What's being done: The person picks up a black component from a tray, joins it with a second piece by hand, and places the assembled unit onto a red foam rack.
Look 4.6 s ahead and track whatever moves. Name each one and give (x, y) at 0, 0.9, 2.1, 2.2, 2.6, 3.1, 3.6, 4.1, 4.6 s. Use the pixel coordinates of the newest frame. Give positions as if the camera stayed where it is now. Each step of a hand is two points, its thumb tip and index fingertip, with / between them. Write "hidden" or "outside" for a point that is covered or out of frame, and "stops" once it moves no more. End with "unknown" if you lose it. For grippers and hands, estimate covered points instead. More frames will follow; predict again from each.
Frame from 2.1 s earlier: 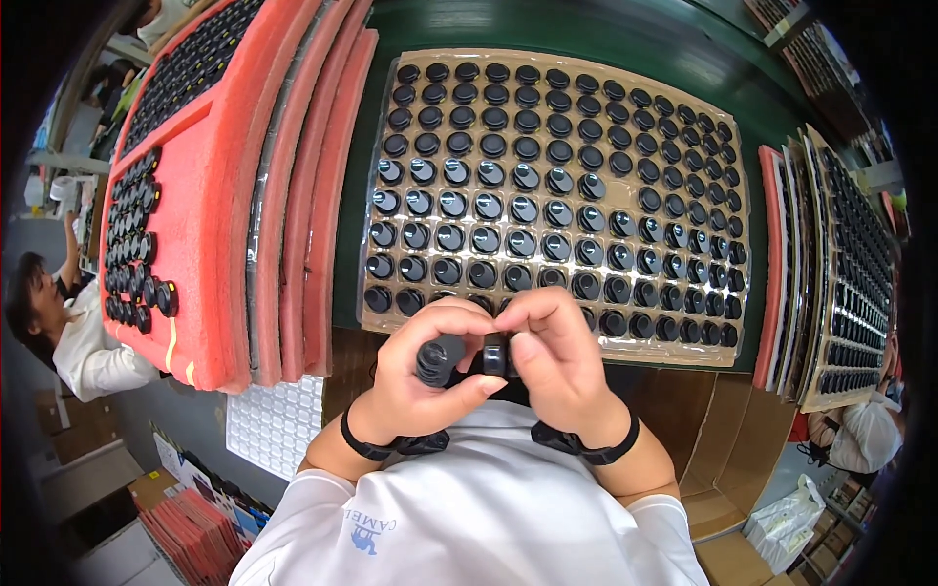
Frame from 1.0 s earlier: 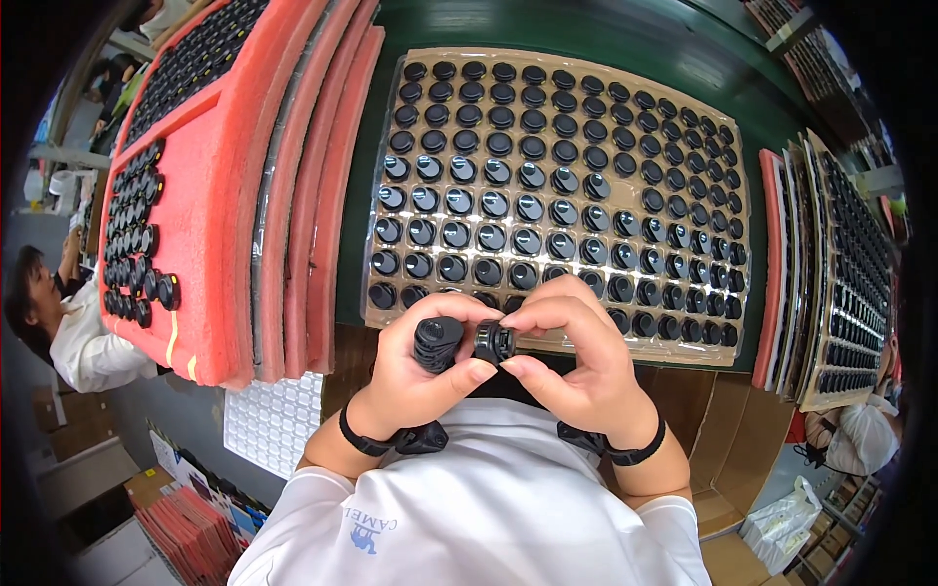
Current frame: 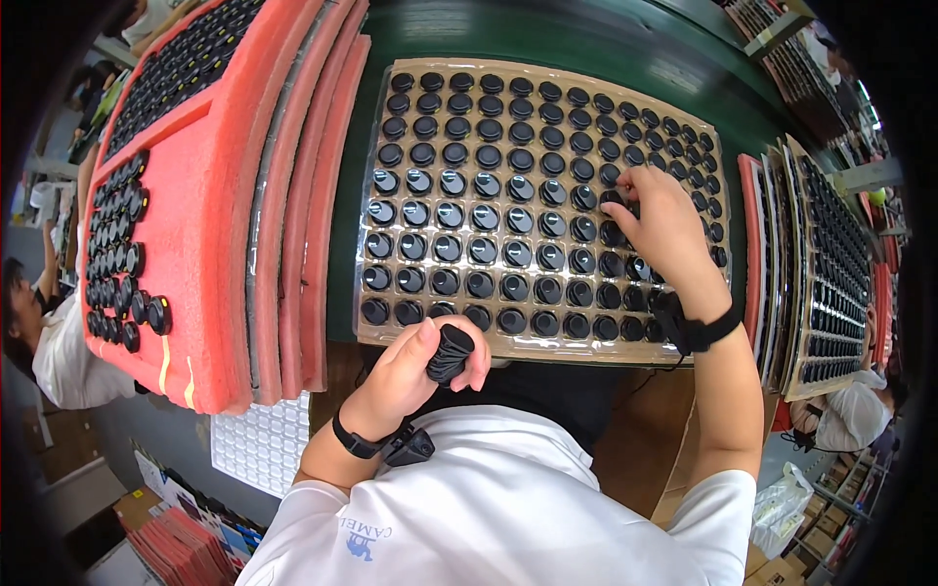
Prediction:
stack of black oval caps: (448, 353) (446, 360) (447, 336) (450, 334) (455, 340) (454, 356) (450, 359) stops
round black component: hidden (644, 209) (513, 347) (517, 348) (519, 340) (522, 348) (516, 350) (520, 353) (513, 349)
black oval cap with white logo: hidden hidden (541, 340) (552, 339) (552, 339) (541, 341) (538, 345) (523, 353) (518, 349)
left hand: (423, 316)/(480, 369) (433, 327)/(476, 371) (494, 364)/(502, 324) (490, 359)/(508, 327) (506, 363)/(503, 313) (511, 375)/(501, 323) (506, 379)/(499, 325) (508, 383)/(501, 329) (506, 381)/(493, 324)
right hand: (619, 205)/(627, 191) (646, 217)/(648, 198) (542, 355)/(531, 318) (563, 343)/(537, 312) (568, 336)/(541, 307) (534, 346)/(527, 315) (535, 354)/(528, 324) (539, 347)/(528, 319) (521, 372)/(522, 328)

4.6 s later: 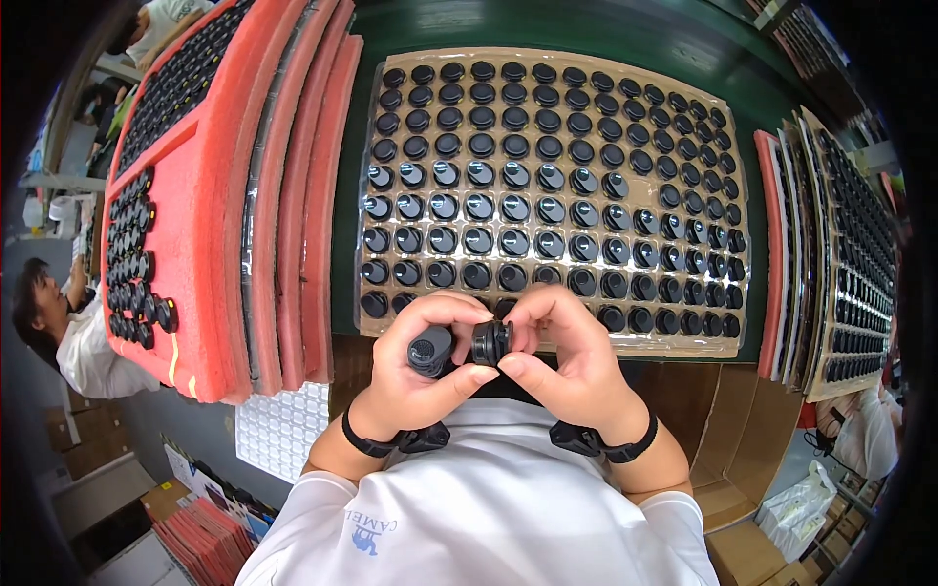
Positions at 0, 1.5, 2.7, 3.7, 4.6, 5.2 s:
stack of black oval caps: (429, 350) (460, 360) (440, 352) (444, 341) (449, 356) (448, 361)
round black component: (488, 343) (644, 190) stops
round black component: (670, 195) hidden (673, 192) (504, 341) (515, 347) (509, 358)
black oval cap with white logo: hidden hidden hidden (545, 330) (524, 345) (531, 355)
left hand: (493, 375)/(478, 316) (496, 365)/(510, 350) (478, 363)/(492, 335) (496, 369)/(493, 311) (507, 377)/(500, 323) (501, 382)/(497, 328)
right hand: (507, 365)/(510, 320) (647, 204)/(653, 186) (672, 202)/(677, 187) (573, 322)/(528, 314) (534, 343)/(526, 317) (530, 347)/(514, 319)

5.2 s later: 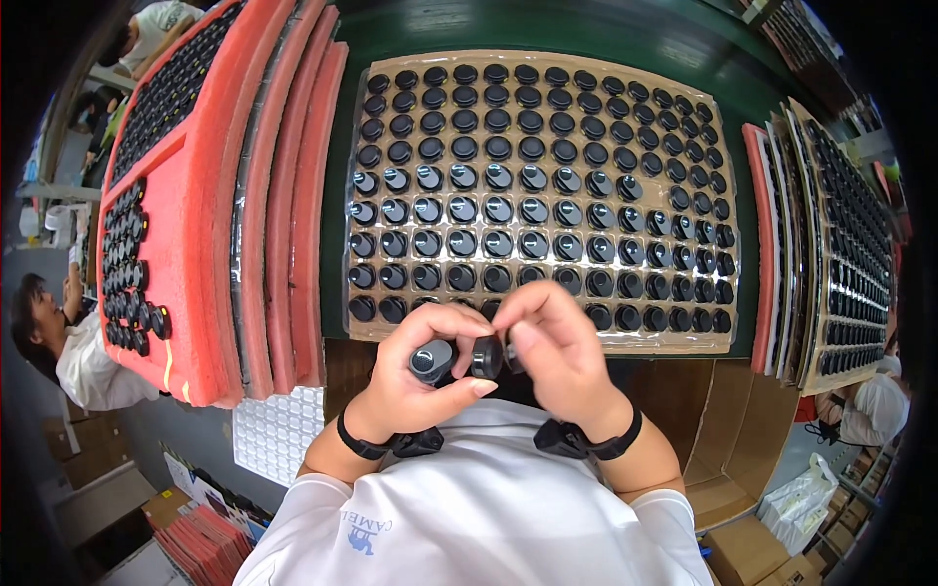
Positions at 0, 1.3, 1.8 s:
round black component: (487, 357) (665, 191) hidden
left hand: (486, 382)/(480, 328) (473, 365)/(477, 332) (487, 363)/(496, 335)
right hand: (511, 347)/(496, 319) (674, 197)/(680, 184) (621, 226)/(622, 197)

